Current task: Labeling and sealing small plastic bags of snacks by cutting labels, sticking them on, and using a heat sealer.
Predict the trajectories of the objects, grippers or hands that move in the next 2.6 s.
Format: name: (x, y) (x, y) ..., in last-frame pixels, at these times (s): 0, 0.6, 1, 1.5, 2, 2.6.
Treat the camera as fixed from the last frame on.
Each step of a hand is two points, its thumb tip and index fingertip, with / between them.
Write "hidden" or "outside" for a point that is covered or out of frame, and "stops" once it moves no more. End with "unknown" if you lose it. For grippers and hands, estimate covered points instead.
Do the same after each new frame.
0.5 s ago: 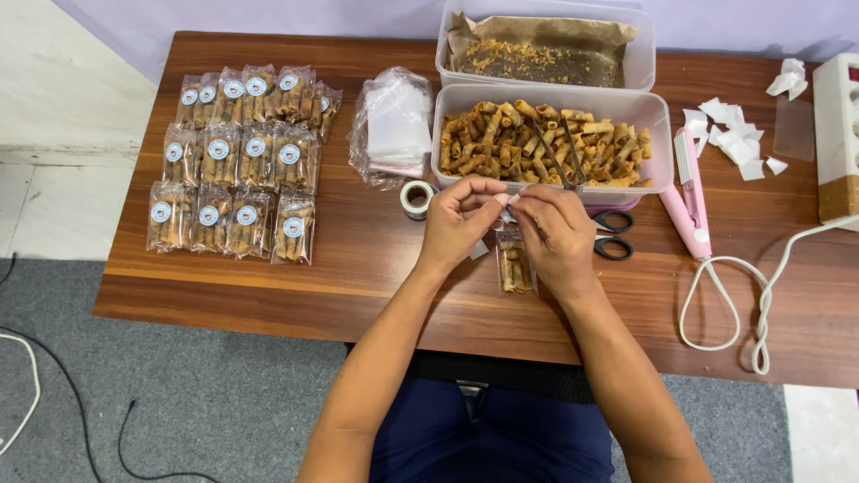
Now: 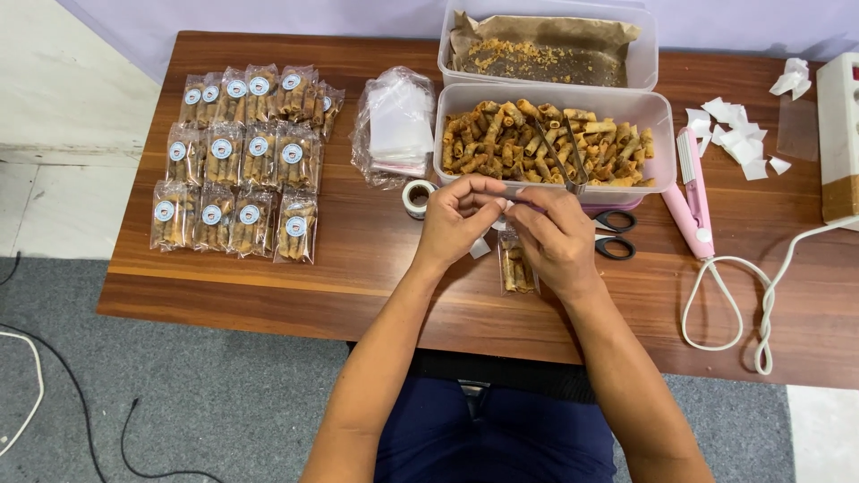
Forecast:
round blue label sticker: (507, 205) (506, 205) (514, 207) (523, 204) (530, 254) (523, 260)
white label backing paper: (506, 205) (505, 205) (497, 198) (497, 218) stops
left hand: (504, 202)/(505, 181) (500, 202)/(501, 181) (485, 188)/(486, 177) (487, 215)/(493, 207) (491, 228)/(495, 217) (502, 259)/(505, 250)
right hand: (509, 208)/(507, 209) (510, 208)/(507, 209) (518, 207)/(519, 205) (533, 200)/(537, 199) (541, 249)/(540, 248) (531, 251)/(529, 253)

